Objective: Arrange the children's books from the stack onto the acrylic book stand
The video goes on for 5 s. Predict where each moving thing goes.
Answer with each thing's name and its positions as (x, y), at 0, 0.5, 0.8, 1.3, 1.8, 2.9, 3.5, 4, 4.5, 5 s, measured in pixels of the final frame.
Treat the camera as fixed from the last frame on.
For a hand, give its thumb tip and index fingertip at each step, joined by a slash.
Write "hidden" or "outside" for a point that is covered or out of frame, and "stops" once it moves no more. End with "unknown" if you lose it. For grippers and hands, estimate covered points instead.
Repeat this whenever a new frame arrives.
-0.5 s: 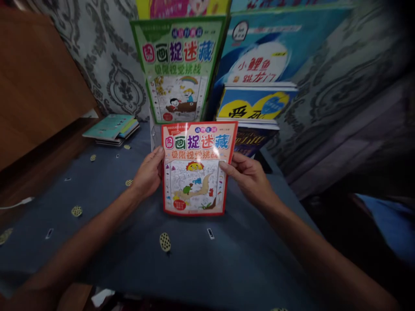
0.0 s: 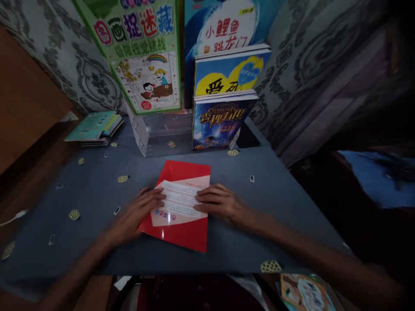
red children's picture book: (180, 205) (176, 198) (172, 194) (173, 191) (175, 190) (160, 197) (158, 189) stops
left hand: (159, 225)/(167, 208) (151, 199)/(168, 193) (185, 203)/(184, 189) (190, 202)/(188, 194) (191, 199)/(191, 195) (149, 195)/(145, 184) (148, 190)/(144, 182) (165, 225)/(169, 210) (160, 221)/(168, 211) (143, 200)/(151, 190)
right hand: (205, 210)/(193, 209) (185, 210)/(186, 209) (191, 213)/(188, 214) (219, 166)/(210, 161) (222, 164)/(211, 160) (184, 175)/(176, 169) (176, 173)/(173, 164) (174, 177)/(172, 166) (179, 206)/(167, 204) (180, 223)/(168, 224)

